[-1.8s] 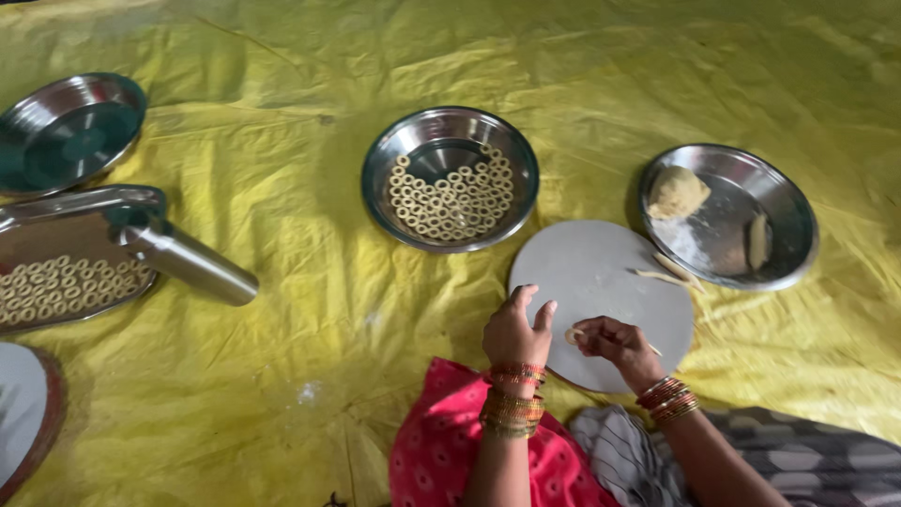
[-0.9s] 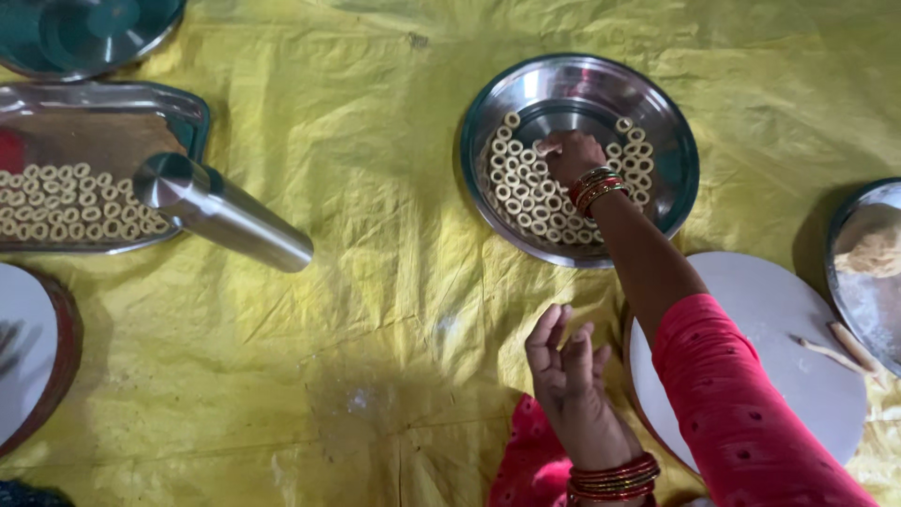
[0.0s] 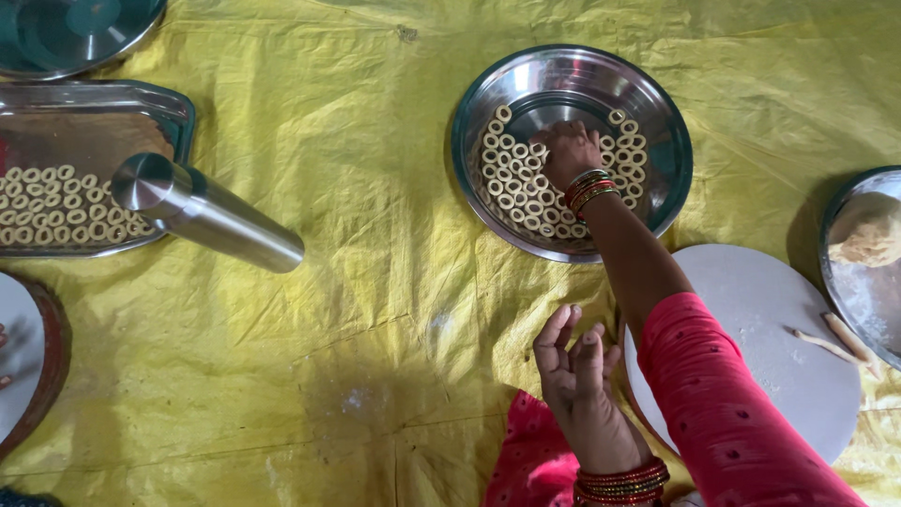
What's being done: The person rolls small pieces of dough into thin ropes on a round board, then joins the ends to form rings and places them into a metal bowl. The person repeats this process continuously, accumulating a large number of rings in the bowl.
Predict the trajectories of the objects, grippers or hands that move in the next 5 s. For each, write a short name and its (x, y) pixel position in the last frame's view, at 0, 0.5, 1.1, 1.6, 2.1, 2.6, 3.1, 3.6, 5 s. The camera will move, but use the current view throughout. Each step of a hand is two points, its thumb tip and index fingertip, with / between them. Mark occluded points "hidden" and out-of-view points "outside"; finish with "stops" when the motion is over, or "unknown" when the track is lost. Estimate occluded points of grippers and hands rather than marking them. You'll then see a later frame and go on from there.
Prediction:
dough rope for a ring: (757, 411) (757, 411) (757, 411) (749, 429) (741, 448) (744, 443) (718, 338) (723, 347) (685, 373)
left hand: (589, 335)/(567, 311) (590, 334)/(569, 310) (586, 343)/(568, 334) (606, 360)/(594, 324) (614, 353)/(581, 317) (630, 353)/(596, 316) (639, 358)/(622, 330) (676, 396)/(671, 374) (756, 462)/(754, 427)
right hand: (552, 161)/(534, 141) (546, 170)/(535, 127) (681, 388)/(690, 364) (749, 414)/(778, 388) (680, 467)/(748, 427) (677, 462)/(744, 422) (775, 383)/(805, 352) (787, 408)/(788, 398) (773, 481)/(747, 459)

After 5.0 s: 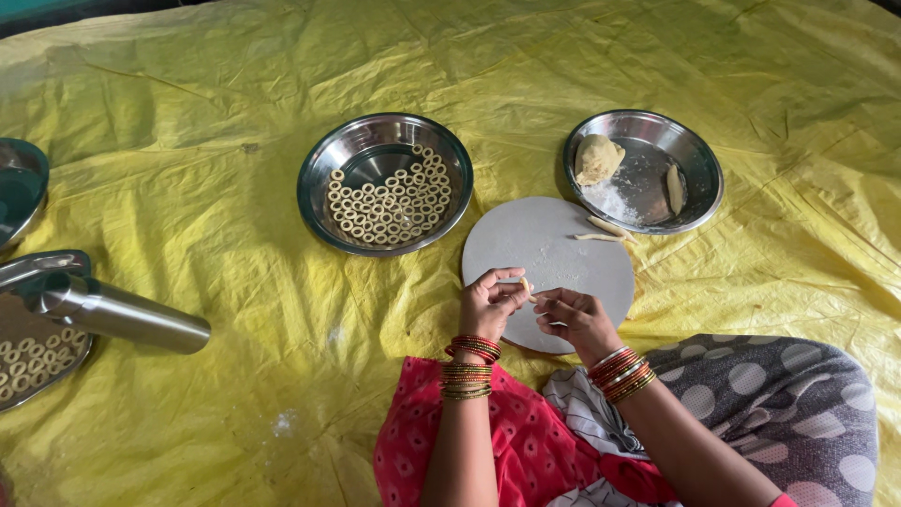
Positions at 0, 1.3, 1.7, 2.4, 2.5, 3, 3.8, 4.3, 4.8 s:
dough rope for a ring: (527, 287) (524, 288) (524, 288) (529, 297) (530, 298) (533, 300) (411, 209) (349, 158) (355, 172)
left hand: (527, 290)/(523, 272) (522, 296)/(513, 259) (528, 293)/(509, 262) (530, 300)/(521, 272) (528, 300)/(521, 273) (517, 292)/(519, 274) (354, 256)/(345, 250) (375, 239)/(369, 234) (381, 240)/(377, 238)
right hand: (548, 301)/(537, 300) (569, 291)/(558, 292) (572, 303)/(572, 290) (559, 298)/(534, 299) (556, 299)/(530, 301) (548, 303)/(538, 294) (423, 183)/(411, 194) (355, 160)/(348, 158) (363, 171)/(345, 146)

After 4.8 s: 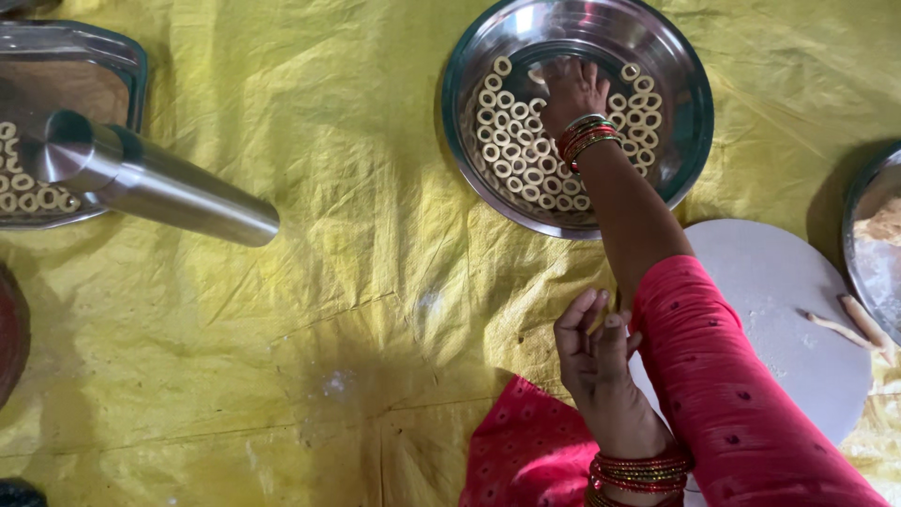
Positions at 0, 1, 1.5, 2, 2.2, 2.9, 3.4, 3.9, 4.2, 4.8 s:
thin dough rope: (839, 330) (839, 330) (813, 342) (838, 377) (846, 402) outside stops
thick dough log: (866, 324) (866, 324) hidden hidden hidden (884, 343) (887, 370) outside outside (853, 399)
left hand: (610, 317)/(593, 295) (617, 332)/(581, 314) (652, 352)/(644, 331) (637, 357)/(635, 330) (648, 363)/(644, 337) (668, 374)/(666, 354) (688, 382)/(680, 361) (688, 384)/(681, 365) (689, 384)/(685, 369) (704, 390)/(704, 375)
right hand: (550, 109)/(542, 58) (699, 242)/(707, 203) (838, 370)/(833, 354) (852, 403)/(860, 374) (855, 411)/(865, 392) outside (897, 392)/outside outside outside (859, 437)/(828, 385)

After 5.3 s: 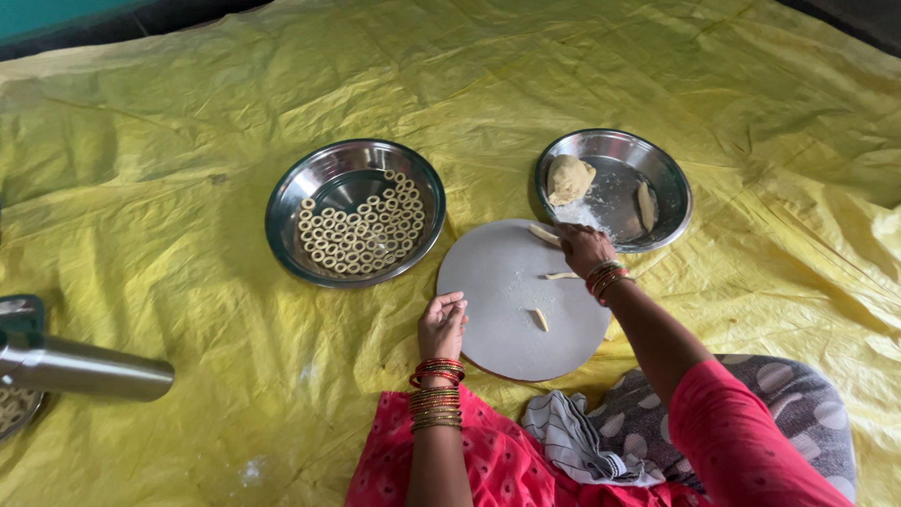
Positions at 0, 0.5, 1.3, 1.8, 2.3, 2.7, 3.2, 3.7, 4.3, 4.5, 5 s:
thin dough rope: (562, 276) (558, 261) (520, 313) (471, 330) (447, 292) (428, 263) (406, 228) (422, 286) (422, 289) (427, 296) (431, 251)
left hand: (462, 303)/(461, 297) (459, 298)/(457, 294) (422, 296)/(414, 285) (377, 306)/(369, 294) (380, 299)/(372, 288) (376, 296)/(368, 284) (379, 290)/(372, 281) (380, 289)/(362, 283) stops
right hand: (565, 239)/(555, 223) (556, 267)/(559, 260) (540, 303)/(541, 297) (513, 334)/(503, 308) (462, 292)/(489, 246) (465, 306)/(496, 270) (464, 246)/(501, 214) (475, 358)/(499, 308) (474, 356)/(504, 304) (476, 371)/(501, 314) (440, 246)/(472, 215)

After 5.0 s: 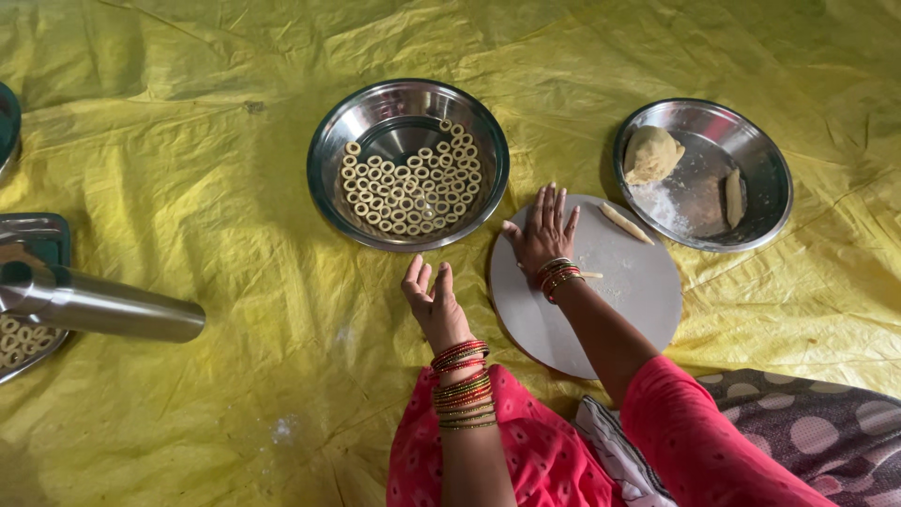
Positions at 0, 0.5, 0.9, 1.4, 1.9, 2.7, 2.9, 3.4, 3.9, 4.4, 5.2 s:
thin dough rope: (584, 275) (569, 304) (569, 281) (576, 270) (543, 301) (548, 299) (546, 292) (556, 298) (553, 270) (560, 314) (550, 323)
left hand: (444, 262)/(417, 255) (444, 259)/(418, 250) (447, 262)/(420, 254) (449, 263)/(426, 253) (446, 262)/(423, 252) (452, 261)/(428, 253) (455, 263)/(434, 256) (454, 265)/(431, 256) (452, 266)/(427, 258) (451, 266)/(427, 257) (483, 273)/(465, 264)
right hand: (503, 218)/(542, 186) (488, 297)/(513, 252) (490, 243)/(525, 211) (487, 225)/(521, 188) (527, 338)/(556, 284) (531, 341)/(567, 286) (531, 325)/(562, 272) (538, 331)/(580, 284) (541, 272)/(585, 235) (547, 372)/(577, 314) (549, 371)/(570, 321)

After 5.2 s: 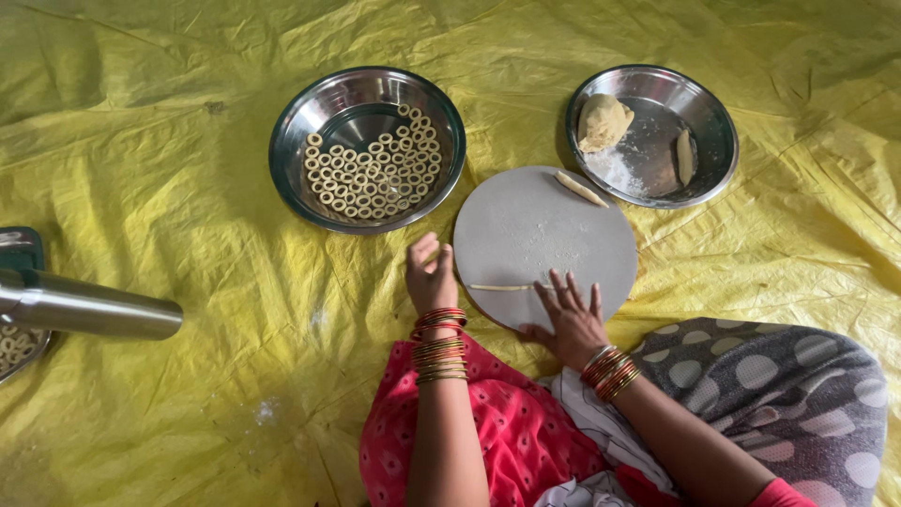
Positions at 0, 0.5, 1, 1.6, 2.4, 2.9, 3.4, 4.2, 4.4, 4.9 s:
thin dough rope: (521, 287) (538, 287) (536, 283) (541, 275) (548, 282) (542, 292) (510, 277) stops
short dough strand: hidden hidden hidden hidden (525, 306) (519, 303) (539, 304) (548, 328) (548, 330) (569, 310)
left hand: (447, 243)/(432, 238) (522, 294)/(523, 278) (523, 291)/(522, 288) (542, 284)/(531, 262) (530, 289)/(515, 259) (507, 283)/(492, 261) (527, 301)/(528, 287) (542, 326)/(544, 321) (537, 324)/(537, 326) (536, 320)/(536, 318)
right hand: (521, 329)/(538, 282) (577, 297)/(574, 277) (569, 295)/(567, 284) (584, 270)/(577, 269) (586, 278)/(582, 267) (551, 293)/(546, 283) (555, 293)/(552, 281) (568, 325)/(562, 312) (567, 336)/(554, 319) (575, 308)/(568, 304)

